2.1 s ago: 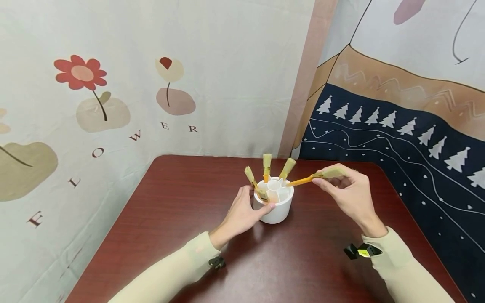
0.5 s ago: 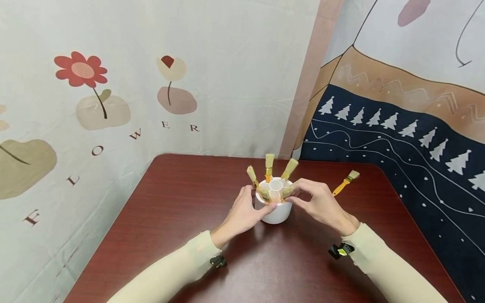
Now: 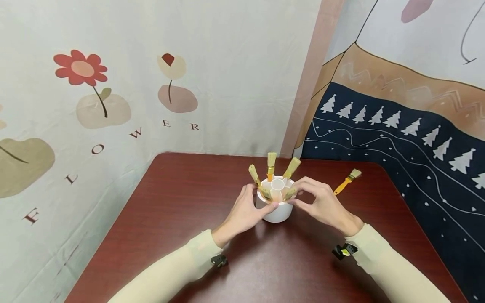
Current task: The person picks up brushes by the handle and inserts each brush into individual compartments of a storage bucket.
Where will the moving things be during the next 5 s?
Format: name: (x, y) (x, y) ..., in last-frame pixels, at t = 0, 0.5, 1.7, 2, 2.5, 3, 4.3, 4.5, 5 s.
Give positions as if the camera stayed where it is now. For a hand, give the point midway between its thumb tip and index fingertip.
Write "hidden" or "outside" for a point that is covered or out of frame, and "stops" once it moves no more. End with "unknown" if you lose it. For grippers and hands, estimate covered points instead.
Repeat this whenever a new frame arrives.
orange-handled paintbrush: (347, 181) (347, 181) (347, 181) (347, 181) (347, 181) (349, 183) (333, 189) stops
right hand: (283, 201) (285, 198) (322, 182) (328, 181) (335, 183) (334, 188) (326, 196) (325, 192) (327, 181)

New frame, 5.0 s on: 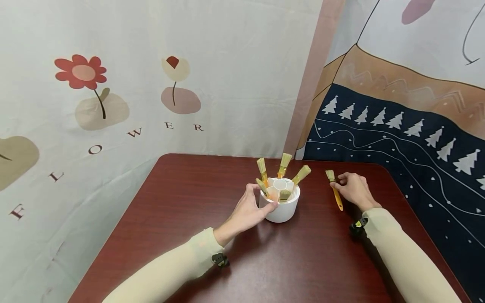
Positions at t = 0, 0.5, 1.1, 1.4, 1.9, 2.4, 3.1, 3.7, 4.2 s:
orange-handled paintbrush: (335, 189) (335, 190) (335, 189) (336, 187) (336, 185) (335, 182) (330, 179) (322, 176) (319, 173)
right hand: (330, 182) (327, 183) (326, 184) (327, 181) (328, 177) (327, 172) (323, 170) (319, 169) (316, 168)

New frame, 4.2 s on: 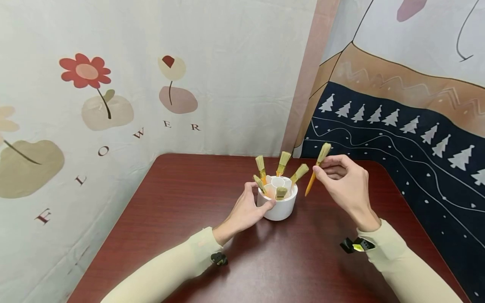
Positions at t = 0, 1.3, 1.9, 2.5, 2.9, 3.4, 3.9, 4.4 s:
orange-handled paintbrush: (316, 170) (303, 173) (298, 179) (294, 185) (295, 186) (295, 188) stops
right hand: (313, 165) (302, 171) (292, 179) (289, 187) (289, 189) (289, 192) (289, 192) (294, 192)

